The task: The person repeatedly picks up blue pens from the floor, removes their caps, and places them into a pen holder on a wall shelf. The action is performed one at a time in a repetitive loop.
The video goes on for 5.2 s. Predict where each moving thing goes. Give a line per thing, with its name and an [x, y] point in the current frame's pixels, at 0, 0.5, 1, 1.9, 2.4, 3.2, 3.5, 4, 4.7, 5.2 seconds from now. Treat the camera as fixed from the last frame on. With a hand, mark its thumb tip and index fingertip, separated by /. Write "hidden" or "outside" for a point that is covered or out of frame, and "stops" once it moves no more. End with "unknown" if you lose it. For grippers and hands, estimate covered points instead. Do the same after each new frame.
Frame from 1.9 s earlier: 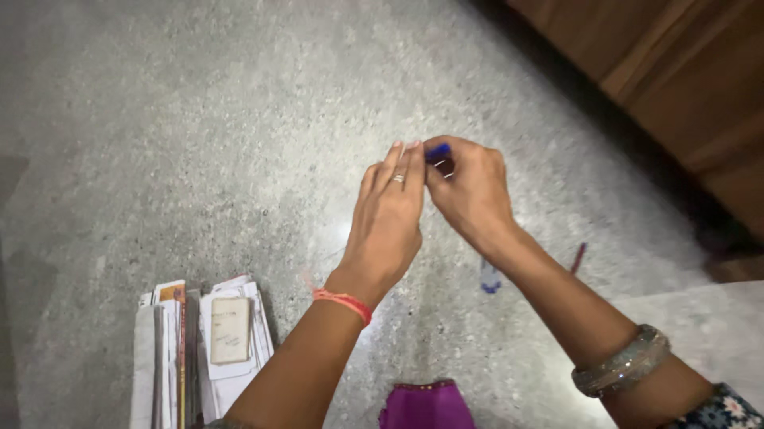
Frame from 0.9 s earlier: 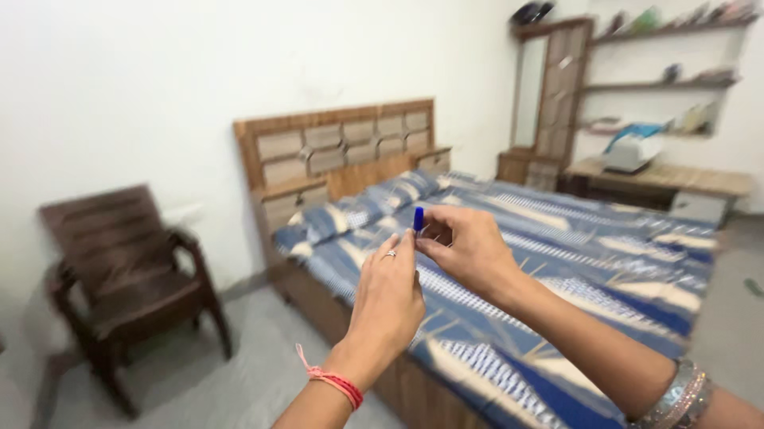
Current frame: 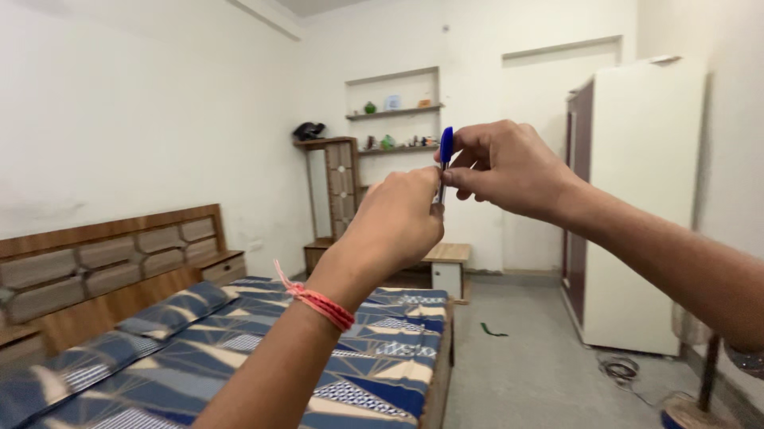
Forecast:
blue capped ballpoint pen: [443, 170] [479, 134] [499, 112] [490, 116] [480, 113] [473, 118] [466, 122] [451, 128] [425, 132] [415, 135]
left hand: [434, 208]/[437, 197] [468, 152]/[468, 147] [490, 124]/[494, 117] [483, 120]/[484, 121] [474, 117]/[475, 116] [468, 122]/[469, 122] [462, 124]/[462, 123] [448, 130]/[448, 129] [422, 133]/[423, 131] [411, 138]/[411, 136]
right hand: [445, 173]/[441, 167] [481, 117]/[478, 121] [501, 103]/[502, 105] [491, 109]/[488, 99] [481, 107]/[478, 98] [473, 114]/[471, 108] [466, 117]/[464, 113] [452, 123]/[450, 120] [426, 127]/[425, 125] [416, 132]/[415, 129]

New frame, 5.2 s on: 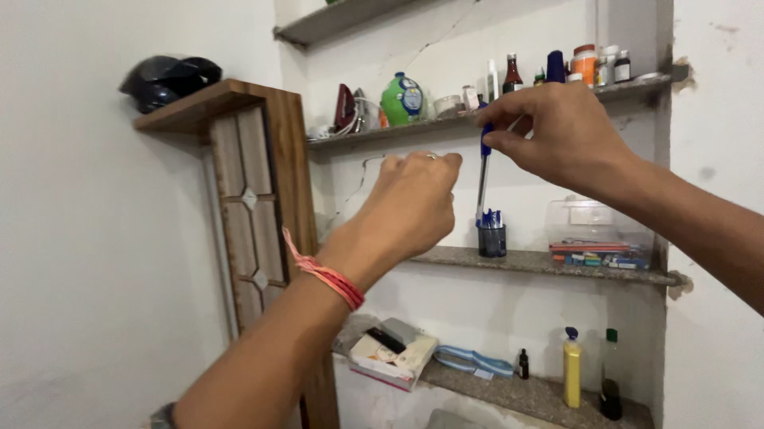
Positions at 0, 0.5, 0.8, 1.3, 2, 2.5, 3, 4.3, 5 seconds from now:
blue capped ballpoint pen: [483, 167] [464, 205] [456, 224] [454, 238] [450, 240] [450, 262] hidden hidden hidden
left hand: [441, 193]/[449, 176] [428, 231]/[436, 221] [435, 240]/[441, 229] [442, 262]/[446, 256] [438, 264]/[443, 257] [437, 267]/[442, 256] [427, 258]/[433, 245] [328, 210]/[340, 194] [206, 226]/[225, 213]
right hand: [490, 139]/[481, 117] [467, 182]/[466, 170] [458, 207]/[457, 199] [458, 225]/[455, 217] [458, 223]/[458, 221] [449, 245]/[447, 246] [448, 237]/[445, 234] [351, 185]/[353, 180] [254, 189]/[258, 184]

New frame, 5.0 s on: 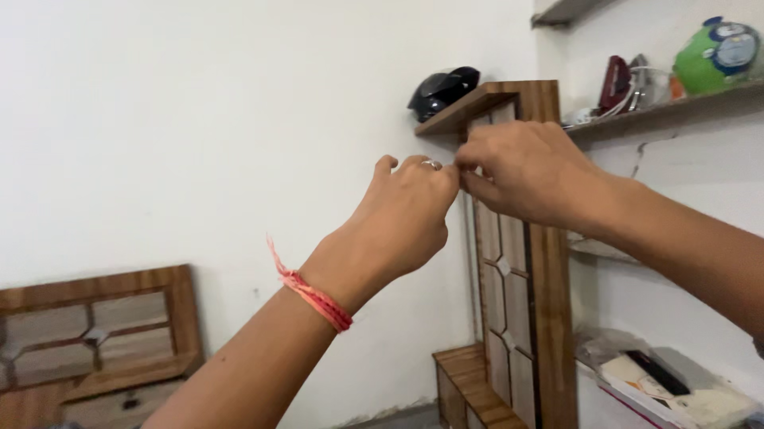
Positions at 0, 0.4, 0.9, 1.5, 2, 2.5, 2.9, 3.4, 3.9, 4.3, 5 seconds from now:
left hand: [417, 211]/[435, 200] [278, 274]/[318, 239] unknown
right hand: [464, 177]/[469, 172] [353, 216]/[362, 212] unknown

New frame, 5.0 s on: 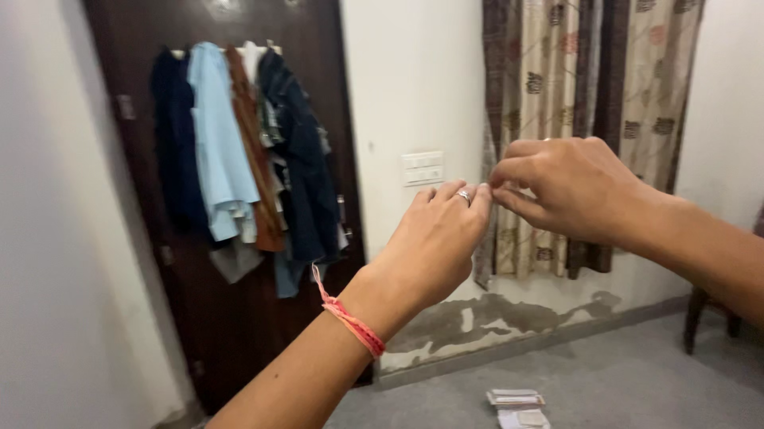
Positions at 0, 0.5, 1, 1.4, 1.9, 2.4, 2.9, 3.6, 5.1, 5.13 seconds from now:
left hand: [449, 240]/[477, 187] [445, 183]/[464, 150] [469, 175]/[485, 150] [512, 180]/[531, 158] [596, 186]/[615, 163] [644, 226]/[672, 201] [653, 307]/[681, 290] outside outside outside
right hand: [499, 195]/[498, 182] [475, 159]/[479, 149] [495, 160]/[501, 152] [535, 161]/[543, 156] [632, 174]/[641, 167] [693, 212]/[701, 210] [688, 302]/[693, 299] outside outside outside

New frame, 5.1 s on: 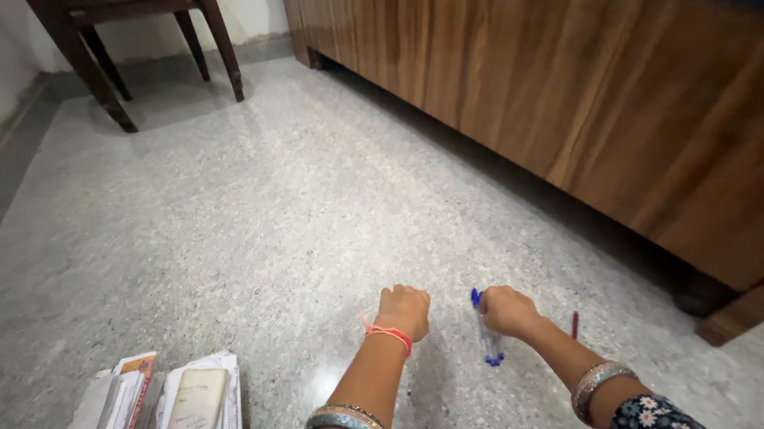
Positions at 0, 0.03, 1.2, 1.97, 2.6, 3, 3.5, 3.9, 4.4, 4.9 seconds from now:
blue capped ballpoint pen: [481, 322] [480, 322] [455, 298] [465, 165] [504, 83] outside hidden hidden hidden hidden
left hand: [415, 318]/[416, 311] [415, 318]/[415, 311] [405, 306]/[408, 295] [444, 196]/[448, 153] [468, 141]/[490, 75] outside unknown
right hand: [492, 318]/[484, 315] [491, 319]/[484, 315] [459, 314]/[466, 312] [471, 171]/[469, 158] [498, 87]/[502, 86] outside unknown

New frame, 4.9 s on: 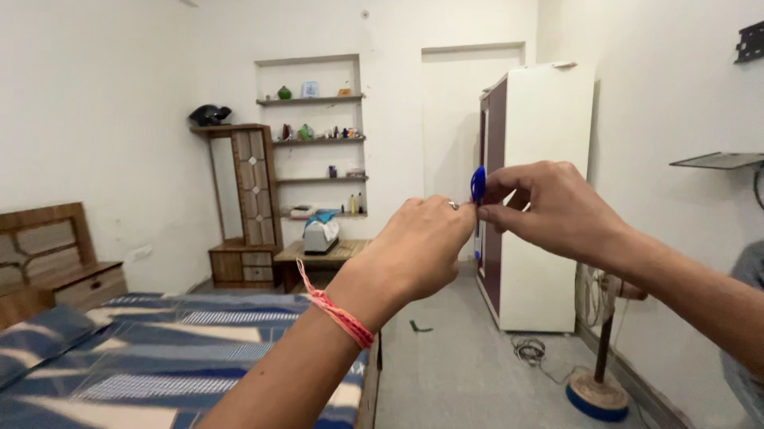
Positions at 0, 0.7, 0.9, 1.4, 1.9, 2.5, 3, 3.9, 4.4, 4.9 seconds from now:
blue capped ballpoint pen: [477, 214] [465, 148] [460, 140] [432, 129] [414, 124] [405, 129] [386, 131] [349, 138] [335, 141] [329, 145]
left hand: [442, 245]/[455, 231] [446, 167]/[454, 157] [445, 153]/[452, 149] [419, 136]/[424, 135] [403, 129]/[407, 128] [397, 132]/[400, 131] [380, 135]/[381, 133] [342, 141]/[344, 138] [329, 145]/[332, 142] [324, 150]/[326, 146]
right hand: [483, 210]/[477, 195] [464, 144]/[466, 139] [461, 135]/[462, 133] [431, 126]/[431, 121] [413, 121]/[413, 112] [404, 124]/[401, 116] [386, 127]/[384, 121] [349, 134]/[348, 131] [335, 138]/[335, 134] [329, 142]/[329, 138]

